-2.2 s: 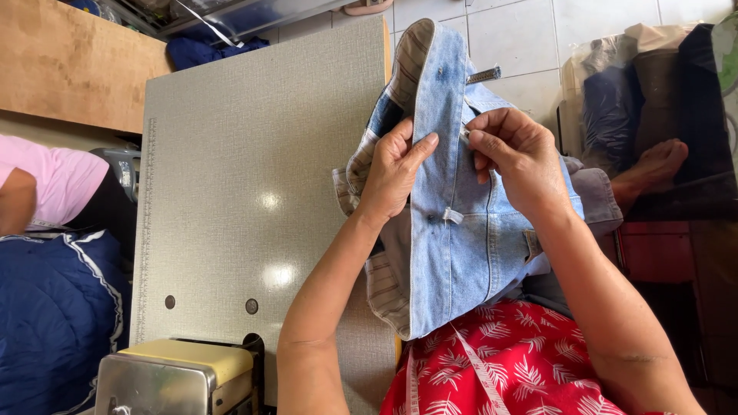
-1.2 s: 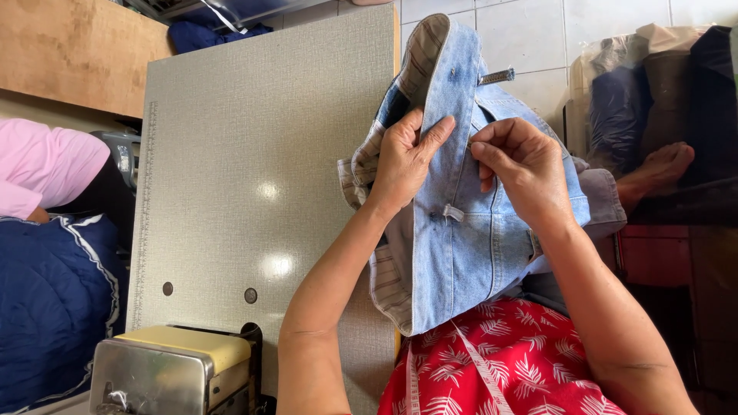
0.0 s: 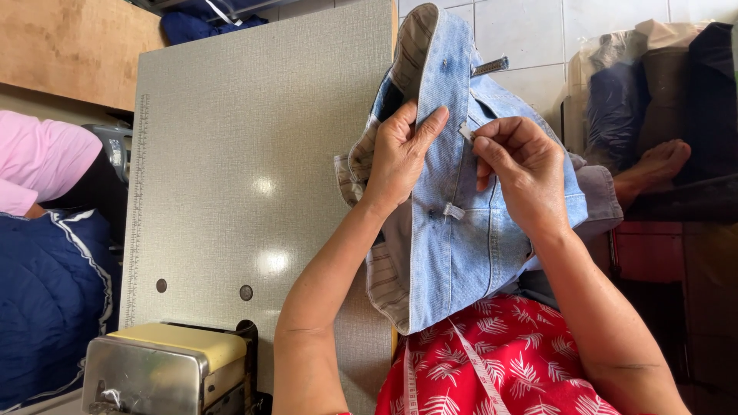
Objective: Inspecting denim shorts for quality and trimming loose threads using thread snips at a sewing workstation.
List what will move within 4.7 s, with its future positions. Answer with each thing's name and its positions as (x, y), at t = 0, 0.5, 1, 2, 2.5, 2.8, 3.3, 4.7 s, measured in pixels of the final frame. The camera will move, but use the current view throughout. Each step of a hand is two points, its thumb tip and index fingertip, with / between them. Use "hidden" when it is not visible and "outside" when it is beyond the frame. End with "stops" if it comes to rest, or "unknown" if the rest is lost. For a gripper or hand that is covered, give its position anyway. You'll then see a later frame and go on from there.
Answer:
small metal razor blade: (467, 134) (469, 141) (469, 145) (463, 162) stops
left hand: (445, 110)/(449, 105) (443, 110)/(448, 106) (452, 118)/(449, 125) (451, 119)/(451, 125) (454, 145)/(440, 128) (460, 194)/(469, 159) (470, 200)/(473, 144) (457, 182)/(465, 150)
right hand: (478, 140)/(478, 139) (477, 144)/(477, 143) (476, 149)/(477, 149) (468, 162)/(470, 160) (470, 168)/(472, 165) (469, 166)/(472, 164) (468, 169)/(472, 165) (472, 176)/(475, 173)

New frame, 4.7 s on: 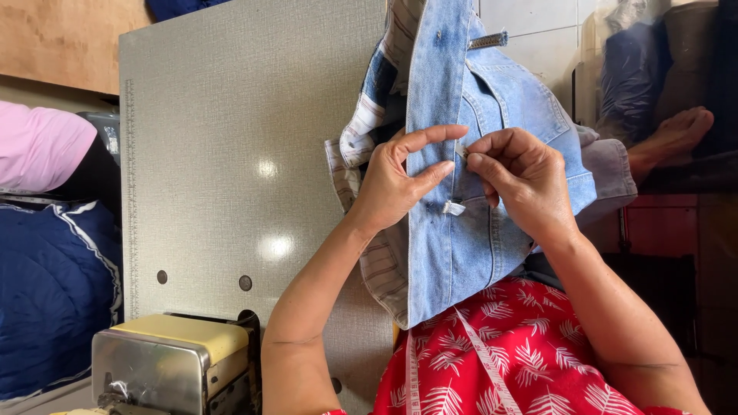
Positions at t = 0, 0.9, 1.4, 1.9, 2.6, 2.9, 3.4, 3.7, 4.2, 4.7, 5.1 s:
small metal razor blade: (462, 151) (463, 151) (463, 158) (464, 156) (462, 164) (462, 167) (463, 174) (462, 176) (468, 176) (465, 182) (499, 199)
left hand: (456, 167)/(464, 133) (462, 172)/(465, 125) (460, 172)/(462, 123) (463, 176)/(464, 122) (467, 185)/(468, 120) (467, 185)/(465, 117) (467, 194)/(465, 125) (460, 203)/(467, 159) (453, 213)/(471, 155) (450, 206)/(465, 142) (465, 203)/(460, 143)
right hand: (473, 160)/(476, 156) (473, 158)/(475, 155) (475, 165)/(477, 162) (474, 160)/(478, 157) (468, 164)/(471, 160) (472, 172)/(474, 169) (472, 179)/(474, 173) (469, 182)/(471, 177) (479, 182)/(482, 178) (477, 190)/(480, 185) (516, 207)/(517, 212)

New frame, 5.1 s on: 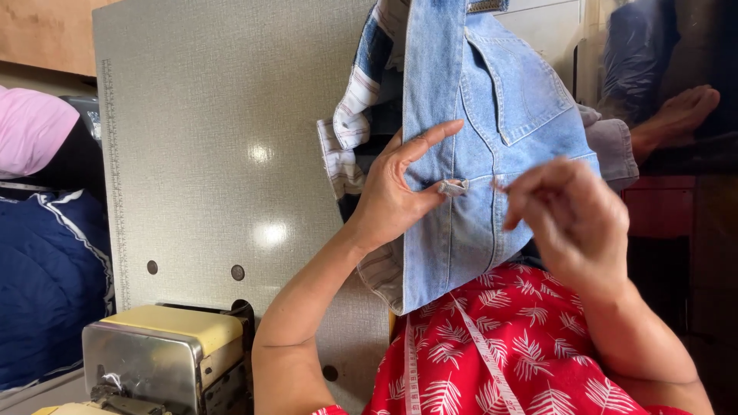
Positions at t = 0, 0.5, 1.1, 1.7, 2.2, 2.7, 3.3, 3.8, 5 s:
light blue denim shorts: (467, 161) (477, 165) (471, 169) (468, 169) (466, 168) (465, 168) (473, 175) (467, 178) (473, 164)
small metal razor blade: (499, 184) (487, 171) (474, 157) (470, 169) (468, 172) (466, 176) (471, 164) (471, 153) hidden
left hand: (463, 189)/(458, 125) (472, 185)/(470, 131) (473, 187)/(473, 130) (471, 198)/(470, 128) (465, 202)/(470, 129) (463, 187)/(472, 133) (449, 139)/(441, 161) (434, 183)/(420, 168) (470, 167)/(449, 179)
right hand: (518, 193)/(519, 198) (486, 199)/(487, 191) (484, 169)/(483, 161) (473, 173)/(473, 166) (476, 176)/(475, 172) (478, 182)/(476, 175) (484, 171)/(486, 167) (489, 170)/(472, 170) (457, 170)/(466, 148)

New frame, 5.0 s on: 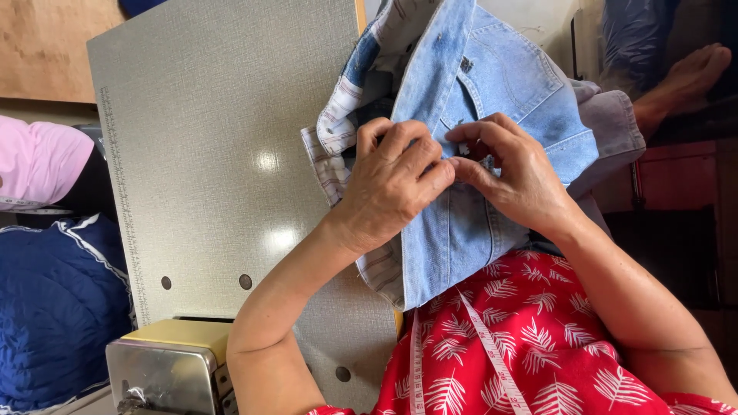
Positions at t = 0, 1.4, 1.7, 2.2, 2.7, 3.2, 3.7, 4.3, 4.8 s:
light blue denim shorts: (461, 156) (452, 166) (450, 152) (450, 145) (449, 150) (450, 159) (453, 159) (450, 161) (445, 158)
small metal razor blade: hidden (474, 155) (446, 170) (434, 170) (437, 177) (432, 183) (426, 190) (440, 183) (438, 178)
left hand: (456, 159)/(436, 173) (422, 157)/(428, 177) (422, 167)/(427, 182) (423, 165)/(426, 181) (415, 164)/(420, 183) (424, 168)/(414, 176) (419, 200)/(400, 188) (417, 169)/(416, 184) (422, 177)/(419, 170)
right hand: (447, 163)/(455, 140) (493, 163)/(485, 158) (467, 168)/(459, 163) (458, 178)/(444, 165) (463, 178)/(449, 171) (463, 232)/(448, 225) (446, 183)/(445, 181) (463, 175)/(457, 175) (453, 171)/(446, 171)

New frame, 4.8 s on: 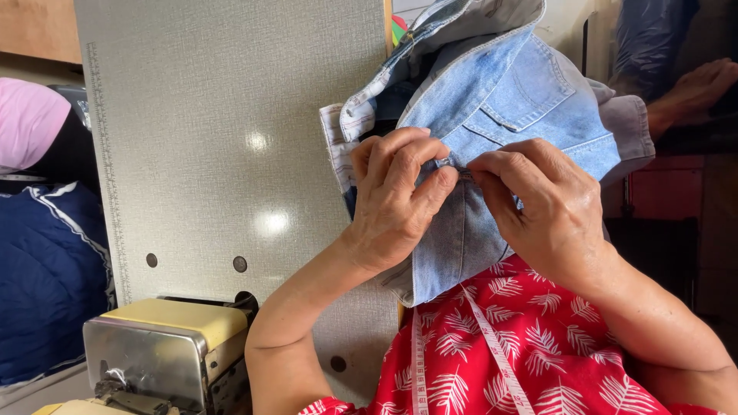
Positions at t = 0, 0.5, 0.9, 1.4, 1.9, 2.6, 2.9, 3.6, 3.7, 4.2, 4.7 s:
light blue denim shorts: (475, 150) (472, 153) (470, 153) (472, 151) (474, 156) (475, 150) (473, 150) (471, 153) (471, 157) (471, 155) (507, 136)
small metal razor blade: (465, 171) (462, 173) (460, 174) (464, 176) (464, 170) (464, 162) (463, 164) (488, 159) (486, 168) (478, 154) (526, 128)
left hand: (447, 168)/(446, 160) (447, 165)/(445, 156) (444, 163)/(445, 161) (446, 159)/(448, 172) (460, 163)/(449, 168) (437, 156)/(450, 158) (437, 150)/(449, 160) (438, 150)/(444, 167) (433, 150)/(432, 173) (413, 170)/(419, 176) (482, 129)/(482, 146)
right hand: (481, 164)/(474, 163) (481, 169)/(473, 167) (477, 177)/(469, 172) (481, 178)/(478, 175) (458, 270)/(444, 248) (488, 163)/(481, 164) (490, 167)/(477, 164) (507, 163)/(499, 149) (536, 153)/(502, 169) (506, 138)/(494, 132) (568, 123)/(543, 135)

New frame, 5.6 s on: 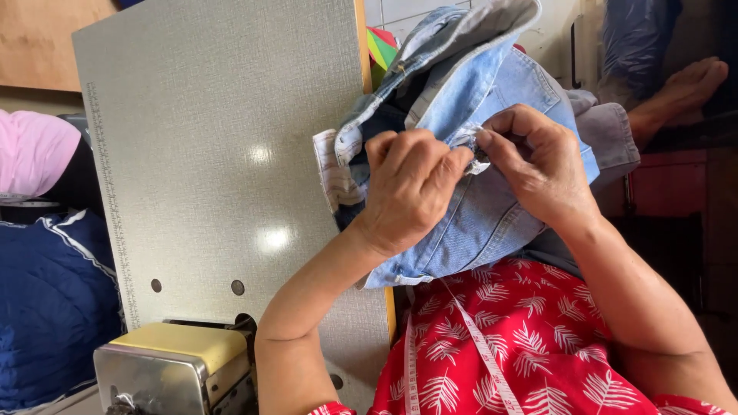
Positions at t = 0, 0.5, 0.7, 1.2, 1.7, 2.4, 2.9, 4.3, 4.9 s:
light blue denim shorts: (473, 144) (470, 144) (474, 141) (480, 150) (472, 156) (466, 159) (466, 162) (452, 169) (455, 172)
small metal razor blade: hidden hidden hidden (504, 184) (477, 169) (468, 166) (470, 180) hidden (459, 200)
left hand: (462, 156)/(463, 158) (454, 144)/(460, 153) (460, 144)/(471, 162) (453, 153)/(463, 166) (446, 156)/(454, 164) (452, 160)/(454, 166) (439, 168)/(442, 171) (428, 192)/(425, 200) (410, 183)/(433, 200)
right hand: (483, 141)/(484, 146) (477, 157)/(483, 146) (485, 142)/(509, 166) (517, 196)/(537, 181) (500, 170)/(497, 172) (482, 171)/(487, 172) (492, 188)/(492, 185) (467, 182)/(461, 176) (476, 199)/(471, 199)

